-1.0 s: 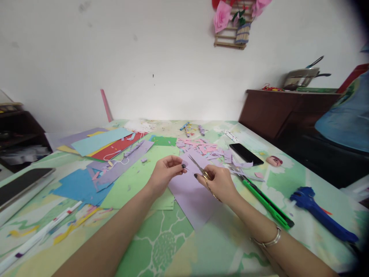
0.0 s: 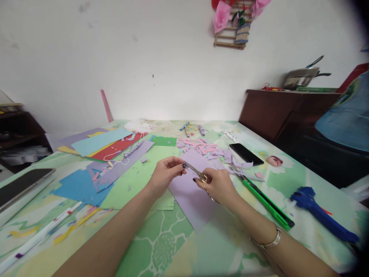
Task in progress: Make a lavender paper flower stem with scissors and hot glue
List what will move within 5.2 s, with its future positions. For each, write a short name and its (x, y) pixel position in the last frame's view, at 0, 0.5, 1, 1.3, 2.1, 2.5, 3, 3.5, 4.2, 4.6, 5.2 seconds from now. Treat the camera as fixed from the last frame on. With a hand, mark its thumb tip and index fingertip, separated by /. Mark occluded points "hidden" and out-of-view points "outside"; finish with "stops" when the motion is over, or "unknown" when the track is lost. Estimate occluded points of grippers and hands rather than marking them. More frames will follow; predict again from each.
left hand: (188, 166)/(186, 164) (186, 166)/(183, 163) (184, 165)/(181, 161) (184, 165)/(180, 160) (183, 166)/(180, 160) (183, 167)/(181, 161) (182, 165)/(179, 160) (185, 165)/(180, 159) (185, 165)/(180, 160) (186, 166)/(181, 160) (187, 167)/(182, 162)

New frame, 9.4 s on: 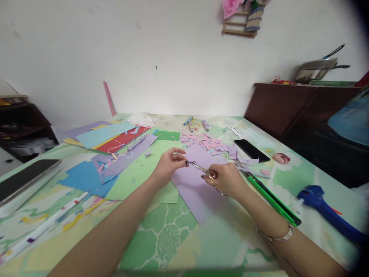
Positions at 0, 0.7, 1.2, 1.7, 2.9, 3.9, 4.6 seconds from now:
small lavender paper cutout: (188, 164) (188, 164) (197, 169) (197, 172) (200, 173) (195, 170) (158, 164)
left hand: (189, 163)/(186, 153) (190, 163)/(185, 154) (197, 167)/(193, 160) (198, 170)/(194, 162) (202, 174)/(197, 165) (194, 171)/(193, 164) (157, 163)/(160, 157)
right hand: (206, 176)/(214, 179) (206, 172)/(216, 178) (199, 173)/(201, 172) (199, 173)/(201, 173) (198, 172)/(204, 178) (202, 170)/(204, 173) (202, 170)/(204, 173)

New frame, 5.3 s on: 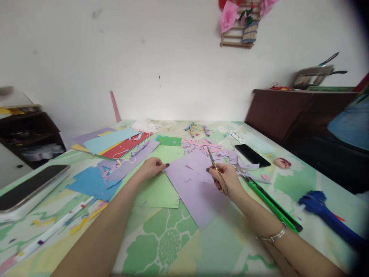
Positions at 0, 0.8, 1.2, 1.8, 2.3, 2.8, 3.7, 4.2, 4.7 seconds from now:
lavender paper strip: (189, 167) (194, 164) (184, 159) (201, 173) (202, 171) (203, 173) stops
left hand: (169, 165)/(163, 170) (196, 160)/(195, 158) (186, 160)/(183, 160) (200, 174)/(199, 168) (201, 172)/(200, 170) (203, 174)/(199, 174) (202, 175)/(195, 170) stops
right hand: (207, 170)/(208, 173) (220, 172)/(217, 171) (213, 170)/(207, 161) (206, 174)/(200, 168) (204, 172)/(203, 171) (204, 175)/(205, 173) stops

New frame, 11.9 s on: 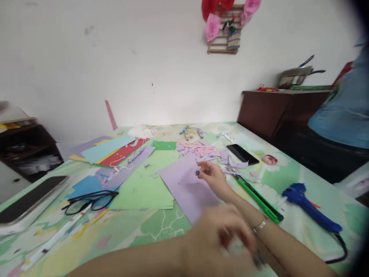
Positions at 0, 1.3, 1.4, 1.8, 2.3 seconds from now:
lavender paper strip: hidden (184, 181) (184, 183) (188, 179) (183, 164)
right hand: (198, 173)/(198, 167) (208, 177)/(204, 173) (211, 175)/(208, 174) (213, 178)/(211, 169) (201, 173)/(207, 177)

